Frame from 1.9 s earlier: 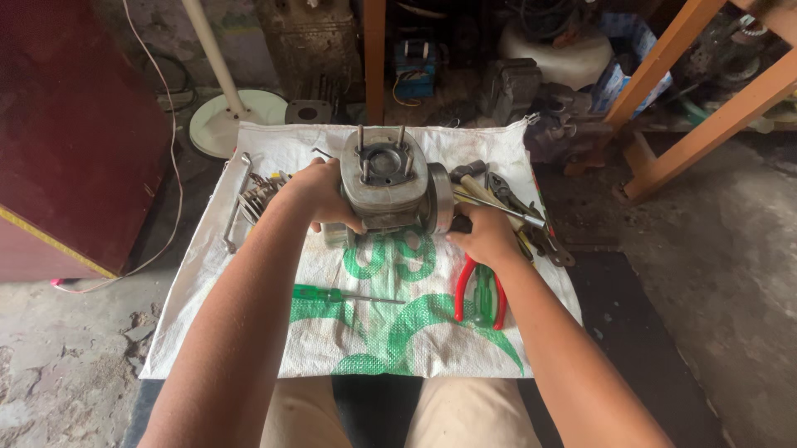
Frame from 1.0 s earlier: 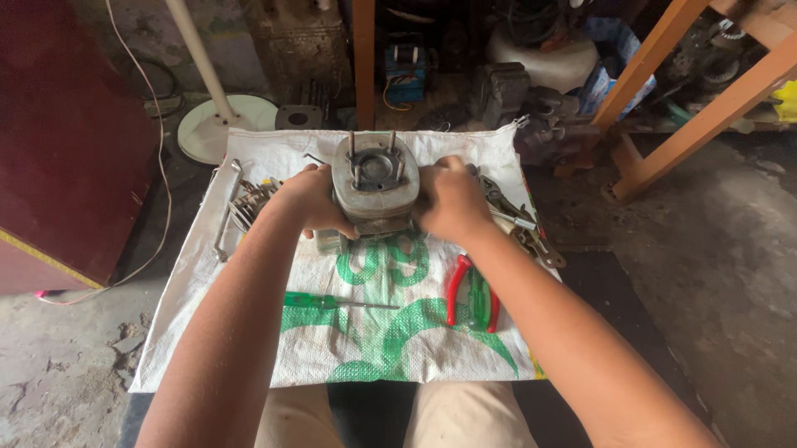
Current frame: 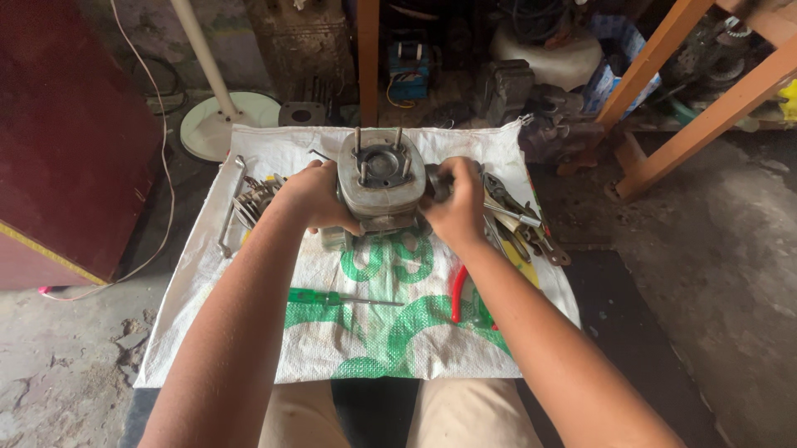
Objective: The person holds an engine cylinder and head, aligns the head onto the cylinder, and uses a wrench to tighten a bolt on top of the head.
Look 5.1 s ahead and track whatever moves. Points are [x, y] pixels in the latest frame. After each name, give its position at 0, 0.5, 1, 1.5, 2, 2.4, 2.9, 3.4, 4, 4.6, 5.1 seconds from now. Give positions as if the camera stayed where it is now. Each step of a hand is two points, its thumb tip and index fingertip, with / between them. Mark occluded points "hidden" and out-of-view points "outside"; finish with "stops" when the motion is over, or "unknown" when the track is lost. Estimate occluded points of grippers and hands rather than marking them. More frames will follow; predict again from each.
right hand: [424, 196]/[440, 172] [426, 183]/[434, 159] stops

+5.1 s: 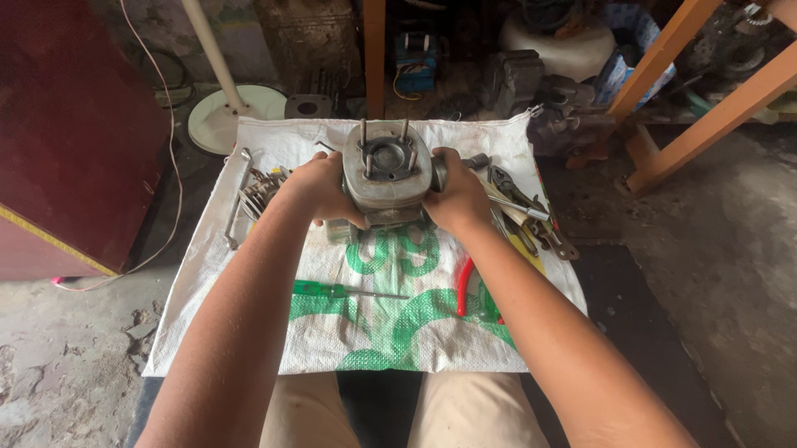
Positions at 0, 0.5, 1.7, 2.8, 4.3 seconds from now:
right hand: [420, 193]/[439, 154] [423, 200]/[426, 170] [426, 198]/[431, 163] [424, 252]/[419, 240] [430, 194]/[445, 155]

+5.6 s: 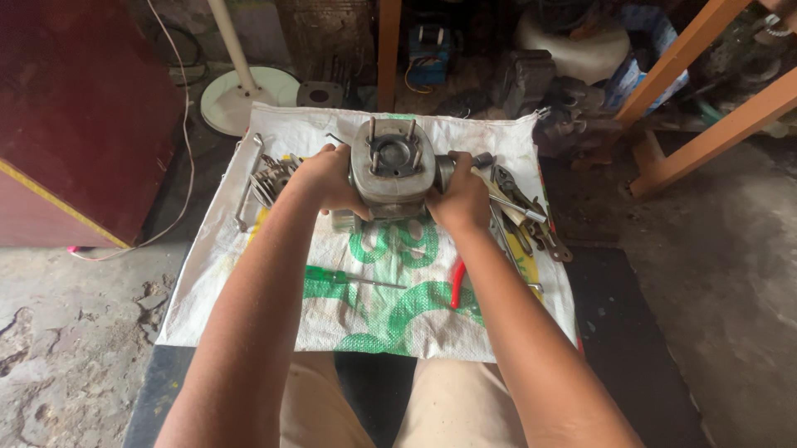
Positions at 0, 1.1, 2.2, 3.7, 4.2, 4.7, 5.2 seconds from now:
right hand: [429, 191]/[457, 159] [429, 202]/[457, 161] [424, 192]/[457, 160] [425, 193]/[458, 165] [422, 204]/[457, 165] [424, 185]/[459, 169] [426, 176]/[443, 166]

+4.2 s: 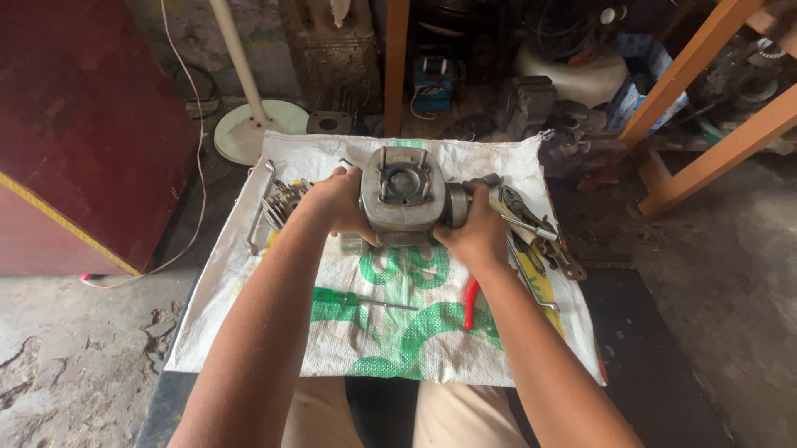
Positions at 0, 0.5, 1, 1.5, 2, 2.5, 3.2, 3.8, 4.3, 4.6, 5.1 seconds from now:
left hand: [375, 248]/[356, 187] [375, 248]/[360, 182] [375, 250]/[358, 185] [373, 252]/[358, 183] [375, 250]/[357, 182] [374, 251]/[366, 187] [374, 250]/[367, 184] stops
right hand: [434, 227]/[467, 188] [435, 208]/[469, 192] [437, 199]/[453, 189] [438, 199]/[447, 192] [433, 195]/[445, 190] [432, 219]/[434, 197] [432, 196]/[432, 188] [433, 196]/[432, 201] [419, 199]/[420, 206] stops

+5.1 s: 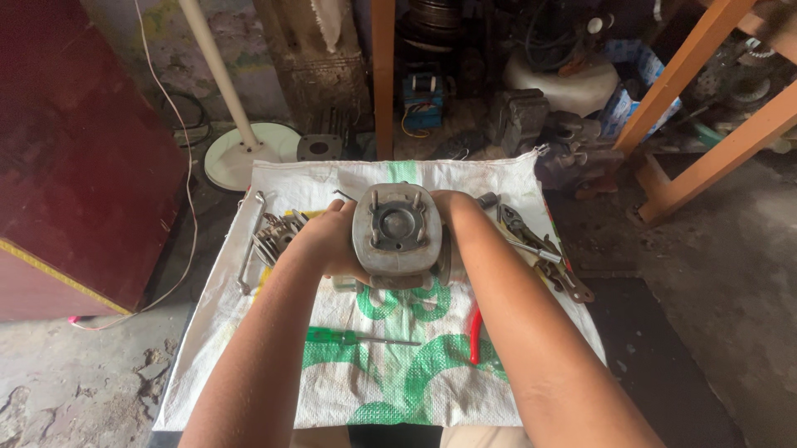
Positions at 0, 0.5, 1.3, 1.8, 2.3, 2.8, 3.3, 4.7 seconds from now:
right hand: [410, 222]/[412, 227] [413, 190]/[427, 181] [418, 219]/[424, 215] [419, 221]/[425, 221] [421, 231]/[426, 214] [436, 247]/[429, 207] [437, 244]/[438, 228] [438, 252]/[446, 237]

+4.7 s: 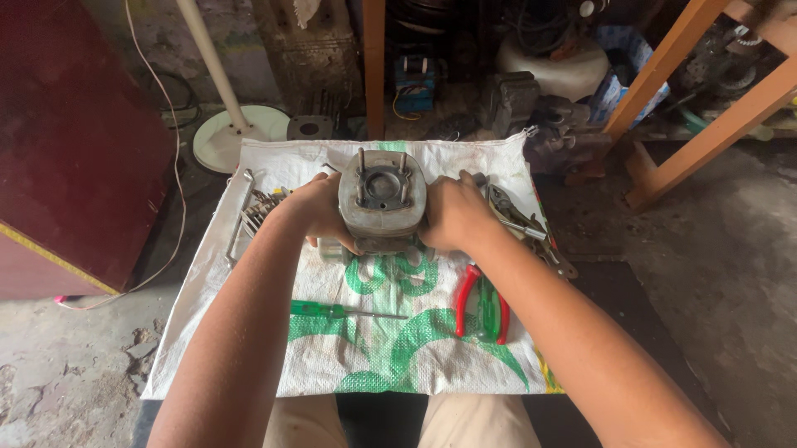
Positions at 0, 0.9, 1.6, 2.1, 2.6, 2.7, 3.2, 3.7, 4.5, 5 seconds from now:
right hand: [427, 228]/[435, 213] [419, 209]/[419, 213] [408, 209]/[414, 183] [411, 216]/[416, 183] [414, 214]/[425, 201] [413, 213]/[425, 204] [415, 205]/[424, 197] [443, 193]/[424, 195] [417, 190]/[401, 181] [416, 184]/[414, 176]

